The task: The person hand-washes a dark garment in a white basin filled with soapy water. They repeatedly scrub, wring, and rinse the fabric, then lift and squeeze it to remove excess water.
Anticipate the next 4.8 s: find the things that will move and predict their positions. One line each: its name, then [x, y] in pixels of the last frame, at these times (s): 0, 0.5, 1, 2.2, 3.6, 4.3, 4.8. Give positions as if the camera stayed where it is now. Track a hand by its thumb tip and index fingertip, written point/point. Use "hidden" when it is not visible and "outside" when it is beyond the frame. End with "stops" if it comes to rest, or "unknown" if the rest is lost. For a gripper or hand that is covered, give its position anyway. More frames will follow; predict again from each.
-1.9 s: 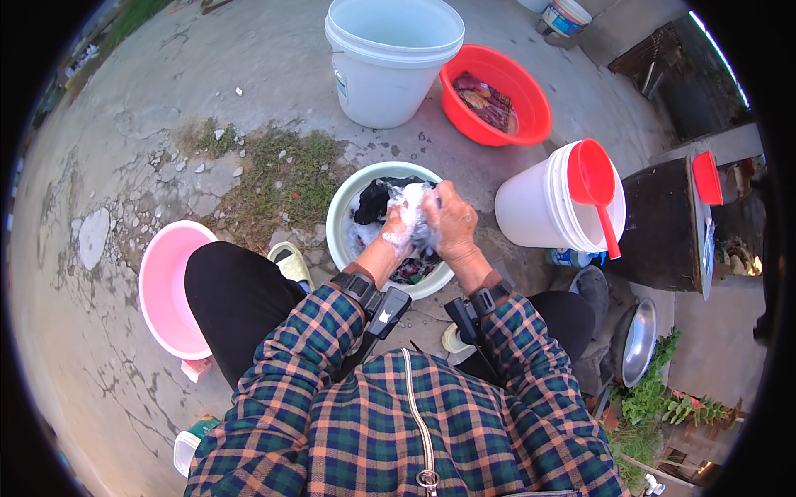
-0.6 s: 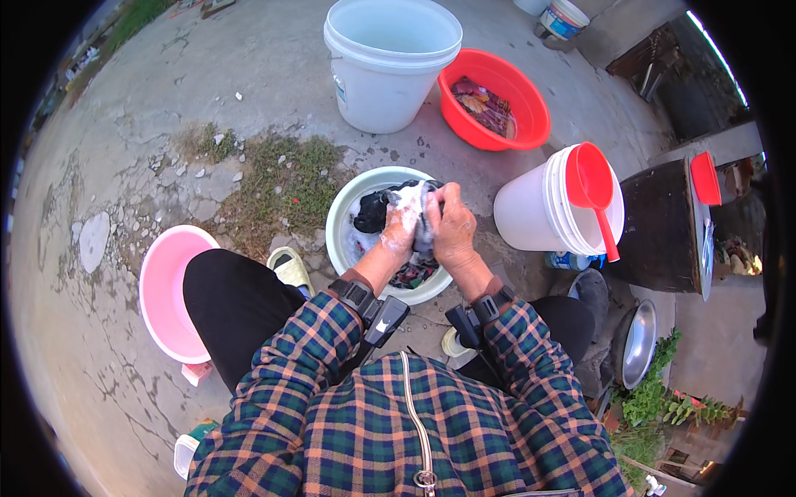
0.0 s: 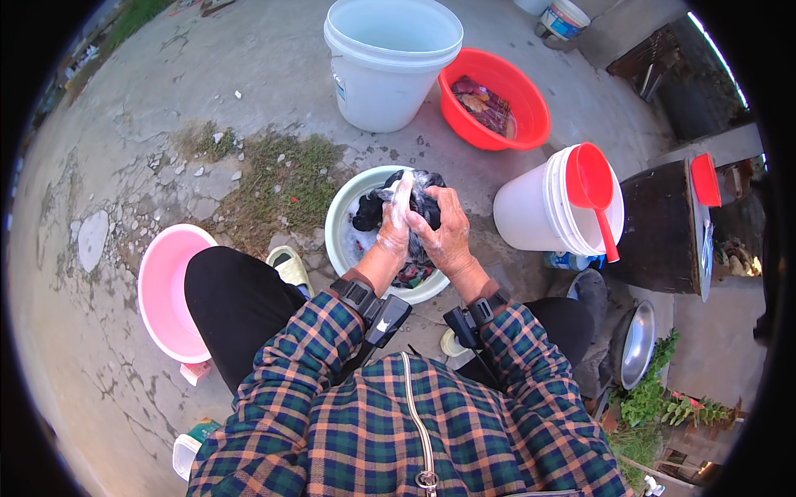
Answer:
dark garment: [413, 201] [405, 207] [415, 201] [401, 203] [399, 203] [398, 208] [415, 209]
left hand: [408, 180]/[422, 183] [412, 188]/[422, 184] [397, 169]/[426, 174] [401, 195]/[422, 192] [403, 196]/[427, 197] [423, 204]/[426, 195] [404, 184]/[438, 188]
right hand: [408, 215]/[428, 197] [422, 201]/[427, 203] [418, 227]/[449, 168] [425, 201]/[439, 196] [422, 206]/[435, 201] [416, 212]/[427, 208] [436, 180]/[444, 182]

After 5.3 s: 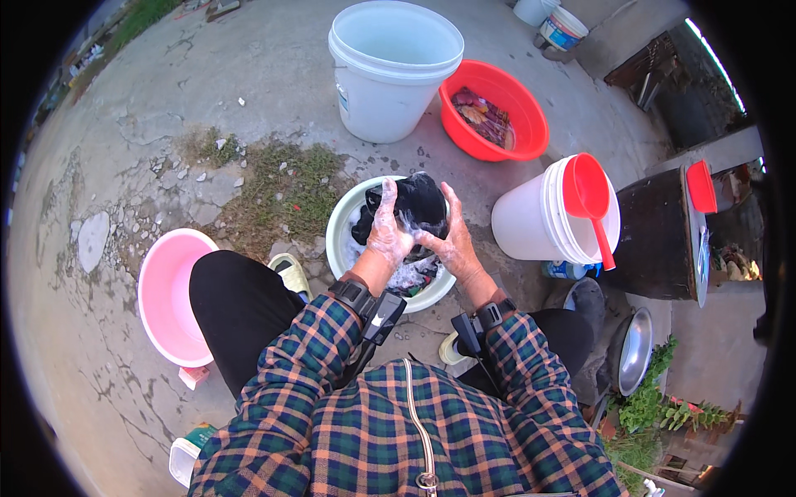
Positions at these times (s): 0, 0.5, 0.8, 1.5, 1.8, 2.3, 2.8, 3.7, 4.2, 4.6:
dark garment: [417, 206] [399, 207] [397, 205] [402, 206] [415, 216] [410, 204] [397, 208] [399, 211] [397, 204] [395, 210]
left hand: [382, 177]/[416, 179] [405, 198]/[410, 198] [407, 201]/[413, 206] [412, 201]/[420, 203] [415, 198]/[425, 197] [386, 178]/[415, 175] [391, 189]/[399, 193] [416, 199]/[426, 205] [412, 188]/[420, 193] [410, 197]/[418, 197]
right hand: [419, 239]/[443, 185] [410, 229]/[422, 215] [411, 223]/[420, 218] [414, 215]/[426, 216] [437, 194]/[445, 205] [417, 229]/[442, 177] [409, 241]/[408, 221] [428, 205]/[432, 199] [419, 203]/[430, 190] [414, 210]/[426, 207]

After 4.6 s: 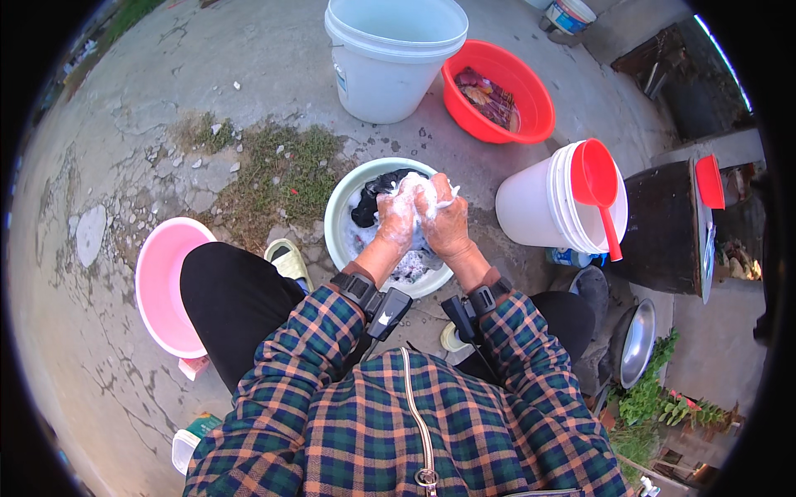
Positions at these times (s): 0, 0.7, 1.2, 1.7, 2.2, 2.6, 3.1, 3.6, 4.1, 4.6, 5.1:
dark garment: [396, 194] [416, 183] [403, 186] [402, 195] [400, 195] [404, 196] [403, 199] [394, 196] [416, 206] [427, 194] [406, 191]
left hand: [411, 180]/[420, 180] [392, 160]/[427, 160] [383, 157]/[396, 159] [403, 182]/[422, 181] [412, 177]/[429, 183] [415, 178]/[430, 184] [422, 171]/[439, 180] [412, 186]/[422, 189] [394, 166]/[406, 172] [404, 176]/[412, 179] [428, 188]/[431, 188]
right hand: [415, 194]/[428, 191] [423, 200]/[453, 153] [424, 222]/[422, 195] [400, 217]/[416, 199] [415, 201]/[423, 198] [423, 199]/[421, 191] [434, 187]/[448, 178] [419, 195]/[425, 193] [416, 216]/[429, 195] [467, 184]/[462, 166] [434, 182]/[442, 186]

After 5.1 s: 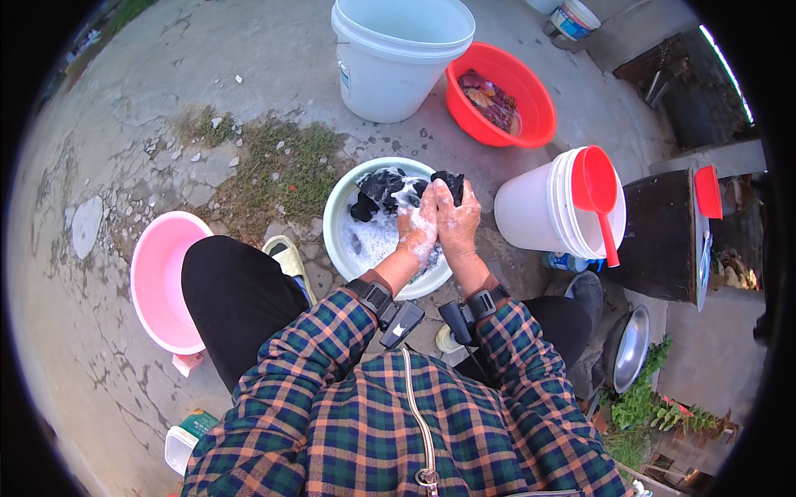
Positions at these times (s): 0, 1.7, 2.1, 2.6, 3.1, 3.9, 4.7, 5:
dark garment: [408, 191] [407, 211] [440, 171] [518, 112] [399, 207] [384, 233] [387, 220] [387, 232]
left hand: [430, 189]/[432, 189] [415, 222]/[416, 225] [391, 215]/[364, 179] [439, 211]/[432, 183] [380, 263]/[377, 208] [372, 232]/[373, 227] [375, 270]/[393, 229] [372, 245]/[384, 225]
right hand: [437, 184]/[444, 188] [422, 253]/[425, 205] [533, 186]/[518, 150] [688, 84]/[676, 34] [442, 223]/[440, 201] [396, 224]/[395, 220] [406, 253]/[395, 220] [403, 239]/[397, 217]

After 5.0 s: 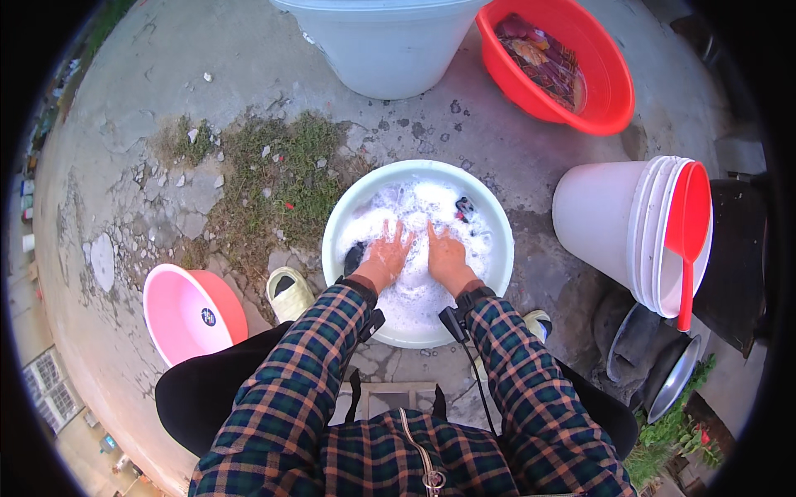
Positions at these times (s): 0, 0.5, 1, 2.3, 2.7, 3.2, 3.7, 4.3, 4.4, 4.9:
dark garment: [414, 242] [420, 236] [416, 231] [497, 368] outside [626, 307] [451, 248] [456, 343] [460, 362] [445, 387]
left hand: [395, 261]/[411, 233] [396, 260]/[407, 240] [392, 276]/[410, 243] [482, 337]/[485, 269] [443, 316]/[450, 276] [404, 252]/[407, 216] [423, 271]/[458, 200] [453, 338]/[482, 259] [442, 378]/[495, 274] [459, 411]/[505, 326]
right hand: [434, 251]/[427, 221] [439, 257]/[435, 233] [433, 264]/[423, 237] unknown

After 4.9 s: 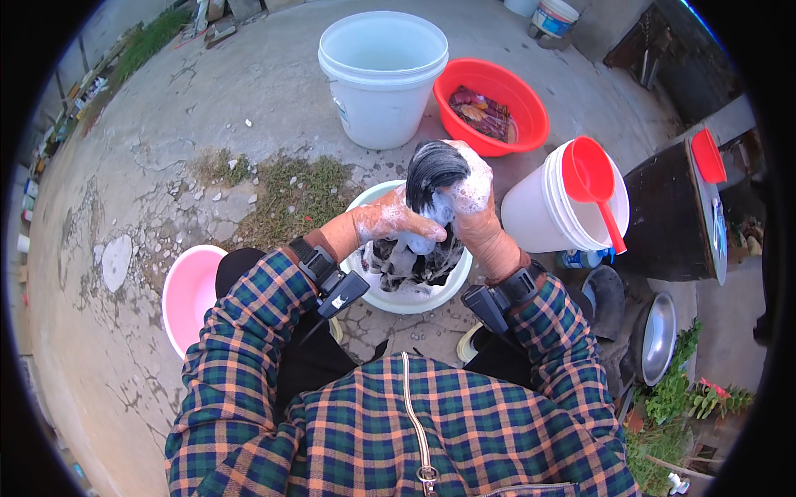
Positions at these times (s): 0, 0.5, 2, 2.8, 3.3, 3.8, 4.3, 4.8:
dark garment: [425, 205] [423, 204] [432, 225] [436, 215] [433, 219] [423, 163] [422, 155] [435, 177]
left hand: [439, 238]/[452, 196] [440, 227]/[446, 185] [453, 220]/[439, 203] [469, 221]/[464, 187] [453, 208]/[436, 199] [443, 156]/[436, 153] [449, 145]/[447, 132] [454, 178]/[462, 159]
right hand: [429, 178]/[429, 154] [431, 192]/[420, 137] [416, 176]/[428, 171] [424, 170]/[431, 165] [419, 162]/[430, 162] [415, 213]/[449, 158] [414, 184]/[425, 154] [415, 227]/[412, 199]

